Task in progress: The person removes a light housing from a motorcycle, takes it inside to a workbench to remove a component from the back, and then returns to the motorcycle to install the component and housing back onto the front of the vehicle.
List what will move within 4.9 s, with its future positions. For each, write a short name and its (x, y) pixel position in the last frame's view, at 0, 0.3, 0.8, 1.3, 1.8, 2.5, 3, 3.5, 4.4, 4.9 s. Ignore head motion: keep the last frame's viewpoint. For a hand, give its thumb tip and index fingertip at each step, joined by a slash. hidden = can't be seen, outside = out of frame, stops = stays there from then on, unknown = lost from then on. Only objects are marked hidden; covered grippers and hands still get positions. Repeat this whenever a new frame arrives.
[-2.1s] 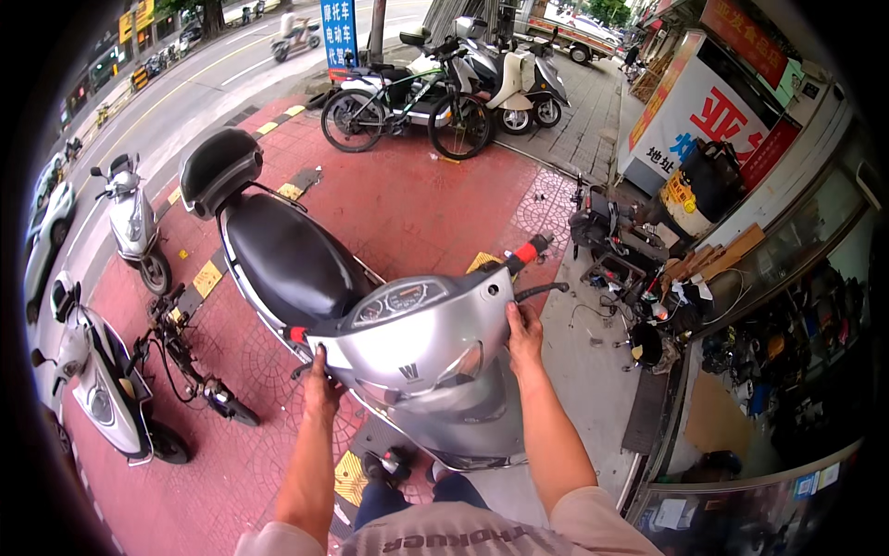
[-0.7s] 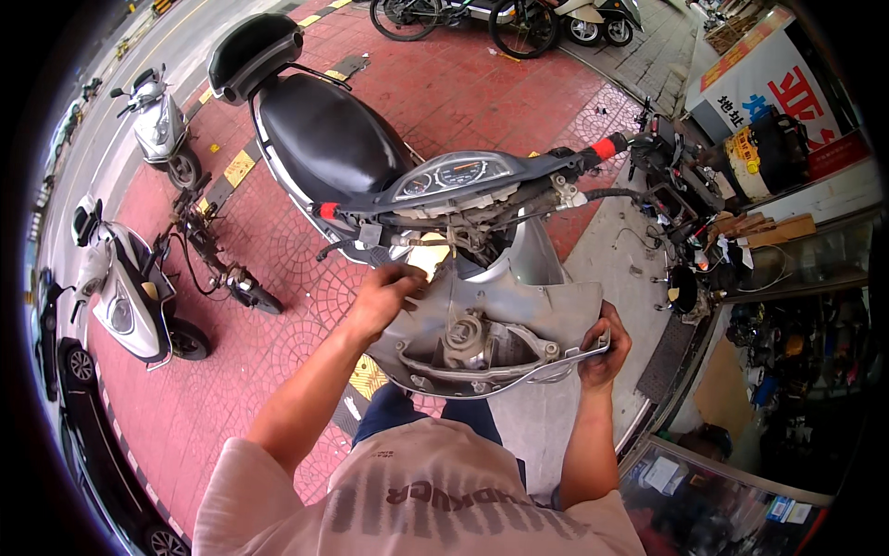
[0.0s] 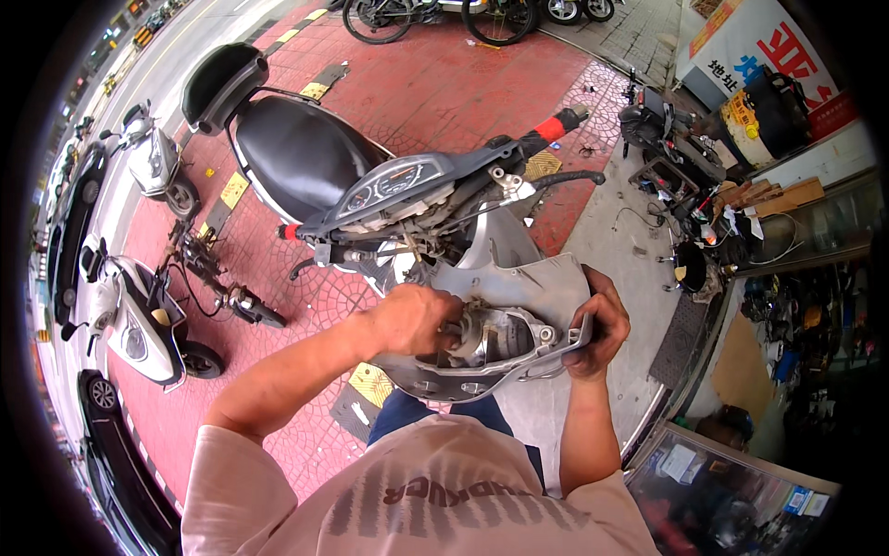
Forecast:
silver headlight housing: (486, 336) (497, 326) (509, 319) (495, 315) (489, 317) (495, 311) (493, 310) (499, 314) (641, 439) (639, 397)
round gray rubber cap: (456, 334) (466, 322) (475, 315) (467, 318) hidden hidden (476, 311) (473, 310) (638, 416) (647, 406)
left hand: (452, 343)/(453, 320) (466, 326)/(449, 310) (474, 313)/(466, 313) (466, 316)/(459, 321) (463, 314)/(461, 316) (489, 317)/(481, 321) (475, 307)/(465, 321) (416, 273)/(426, 271) (583, 441)/(573, 465) (587, 412)/(583, 413)
right hand: (555, 360)/(575, 315) (556, 361)/(586, 314) (563, 354)/(599, 315) (557, 355)/(598, 313) (609, 285)/(608, 300) (543, 348)/(570, 273) (576, 279)/(598, 278) (644, 296)/(635, 306) (702, 496)/(696, 498) (672, 456)/(689, 437)

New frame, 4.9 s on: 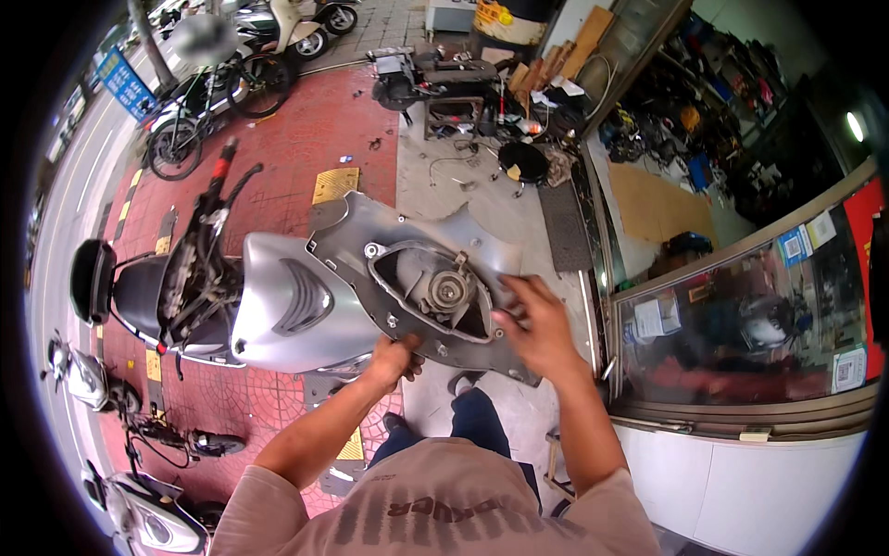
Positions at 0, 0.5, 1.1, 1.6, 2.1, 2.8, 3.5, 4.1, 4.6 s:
silver headlight housing: (428, 289) (521, 272) (624, 228) (645, 185) (681, 169) (701, 173) (721, 185) (730, 189) (729, 189)
round gray rubber cap: (447, 291) (548, 269) (642, 219) (661, 199) (688, 186) hidden hidden (724, 183) (724, 184)
metal-based headlight bulb: hidden hidden hidden (650, 191) (682, 174) (698, 177) (723, 182) (730, 189) (729, 190)
left hand: (415, 337)/(420, 342) (501, 297)/(501, 306) (603, 228)/(597, 236) (634, 187)/(631, 192) (673, 162)/(665, 164) (692, 159)/(683, 157) (713, 170)/(708, 164) (723, 176)/(718, 172) (723, 175)/(719, 172)
right hand: (496, 316)/(503, 285) (557, 272)/(564, 260) (641, 223)/(646, 218) (666, 200)/(667, 198) (686, 174)/(687, 178) (699, 176)/(702, 181) (722, 181)/(725, 184) (729, 189)/(730, 192) (741, 193)/(740, 194)

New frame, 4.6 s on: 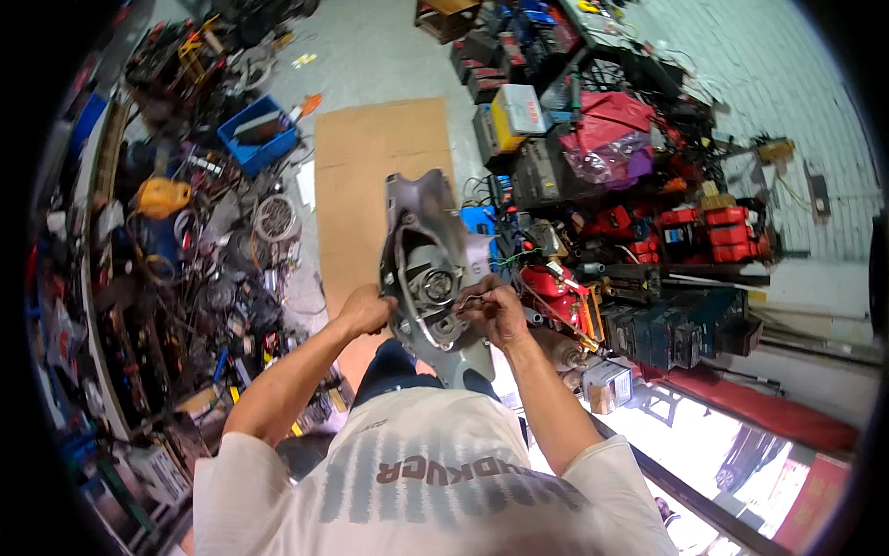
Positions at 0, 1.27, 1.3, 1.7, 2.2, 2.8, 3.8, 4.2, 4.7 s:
silver headlight housing: (431, 281) (406, 261) (401, 257) (365, 220) (372, 152) (423, 56) outside (495, 17) hidden
round gray rubber cap: (443, 328) (437, 299) (438, 294) (405, 221) (409, 154) (453, 59) hidden hidden hidden
metal-based headlight bulb: (438, 286) (489, 271) (490, 270) (496, 204) (532, 71) (551, 4) (494, 8) hidden hidden
left hand: (392, 303)/(384, 316) (381, 286)/(382, 298) (378, 283)/(381, 296) (363, 256)/(367, 264) (368, 185)/(374, 189) (417, 80)/(422, 80) (489, 7)/(498, 8) (478, 26)/(484, 28) (460, 36)/(463, 40)
right hand: (486, 295)/(480, 291) (501, 281)/(498, 282) (502, 278)/(498, 279) (500, 220)/(520, 209) (532, 84)/(551, 67) (550, 4)/(564, 11) outside/(498, 11) (550, 49)/(540, 61) (715, 198)/(716, 205)

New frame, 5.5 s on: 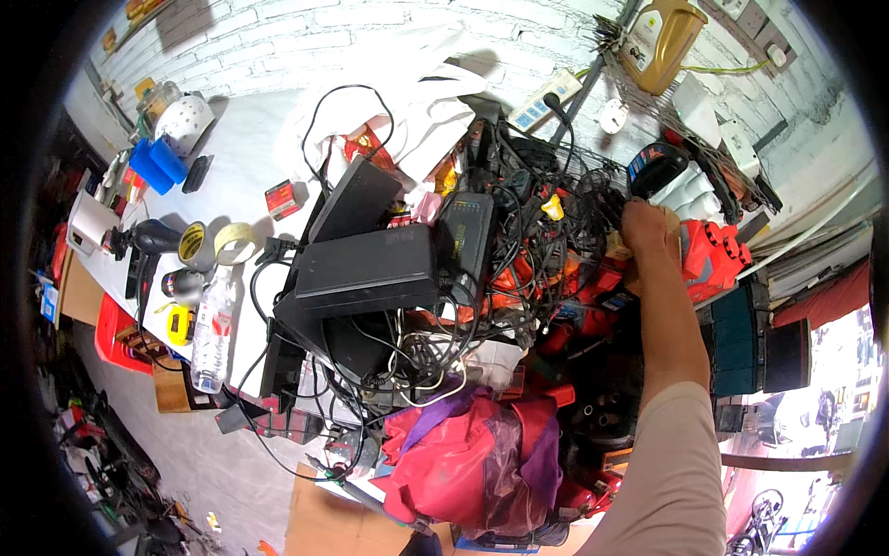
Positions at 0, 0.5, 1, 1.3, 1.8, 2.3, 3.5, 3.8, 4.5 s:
silver headlight housing: hidden hidden outside (263, 555) (284, 544) outside outside outside outside
round gray rubber cap: hidden hidden hidden (307, 554) outside outside outside outside outside
metal-based headlight bulb: hidden hidden (486, 347) (311, 540) outside outside outside stops
left hand: (249, 543)/(261, 547) outside outside outside outside outside outside outside outside
right hand: (631, 213)/(631, 216) (634, 212)/(640, 207) (511, 340)/(502, 337) (309, 526)/(312, 529) outside/(272, 542) outside outside outside outside

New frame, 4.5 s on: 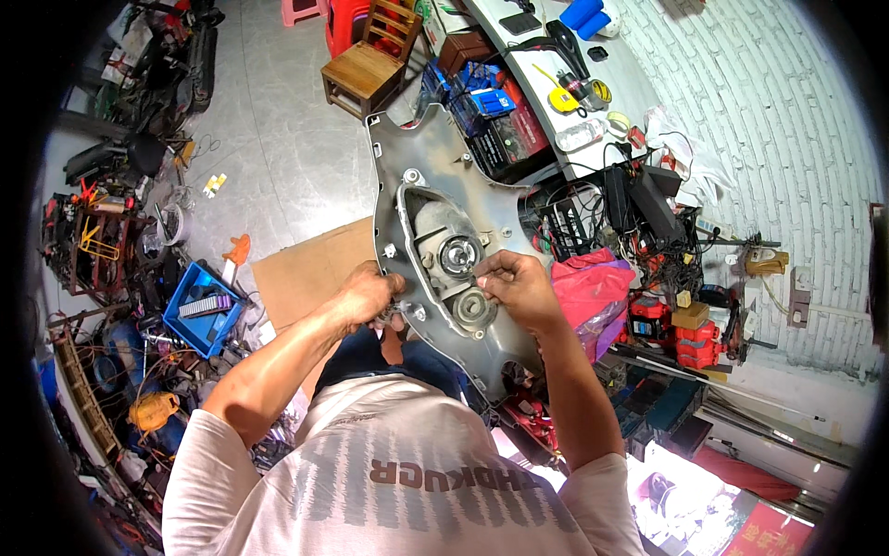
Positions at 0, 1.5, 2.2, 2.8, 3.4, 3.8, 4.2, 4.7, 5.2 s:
silver headlight housing: (450, 256) (446, 262) (448, 258) (446, 264) (445, 273) (448, 276) (449, 280) (449, 278) (437, 267)
round gray rubber cap: (472, 307) (461, 315) (459, 307) (457, 315) (452, 325) (456, 331) (461, 332) (453, 331) hidden
metal-based headlight bulb: (460, 256) (452, 263) (454, 259) (452, 265) (450, 277) (451, 281) (453, 285) (455, 284) (446, 274)
left hand: (401, 280)/(402, 293) (396, 287)/(391, 301) (400, 283)/(392, 292) (401, 290)/(393, 300) (400, 296)/(390, 317) (404, 300)/(394, 316) (406, 299)/(398, 311) (401, 298)/(392, 314) (389, 295)/(390, 304)
right hand: (480, 286)/(476, 274) (483, 279)/(480, 272) (477, 286)/(482, 289) (465, 285)/(472, 290) (452, 281)/(461, 283) (447, 281)/(467, 282) (461, 281)/(481, 267) (455, 287)/(475, 267) (439, 281)/(461, 254)

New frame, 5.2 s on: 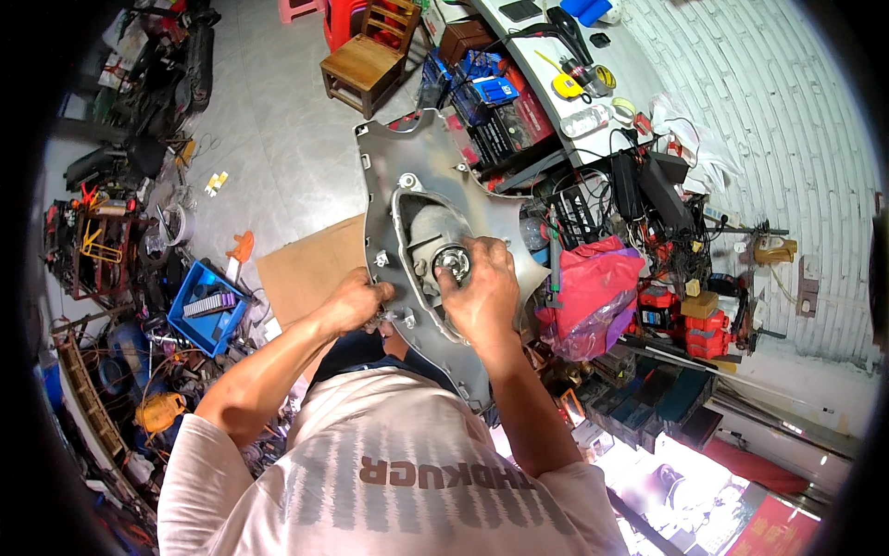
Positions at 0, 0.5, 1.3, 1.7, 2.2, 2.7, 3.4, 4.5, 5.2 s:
silver headlight housing: (442, 256) (443, 258) (444, 267) (442, 268) (444, 266) (448, 263) (448, 267) (434, 249) (469, 347)
round gray rubber cap: hidden hidden (452, 324) (452, 319) (447, 322) (439, 318) (442, 321) (460, 294) (481, 397)
metal-based headlight bulb: (451, 263) (450, 267) (451, 271) (448, 270) (448, 273) (449, 272) (448, 276) (442, 242) (474, 341)
left hand: (393, 286)/(395, 295) (393, 291)/(384, 305) (401, 287)/(390, 298) (396, 282)/(391, 299) (398, 284)/(392, 303) (402, 280)/(388, 304) (403, 286)/(389, 305) (384, 267)/(387, 279) (421, 350)/(418, 362)
right hand: (445, 270)/(467, 241) (451, 264)/(467, 244) (451, 277)/(468, 247) (460, 263)/(470, 242) (448, 278)/(459, 248) (450, 265)/(461, 253) (450, 267)/(465, 258) (494, 287)/(506, 261) (495, 414)/(498, 395)

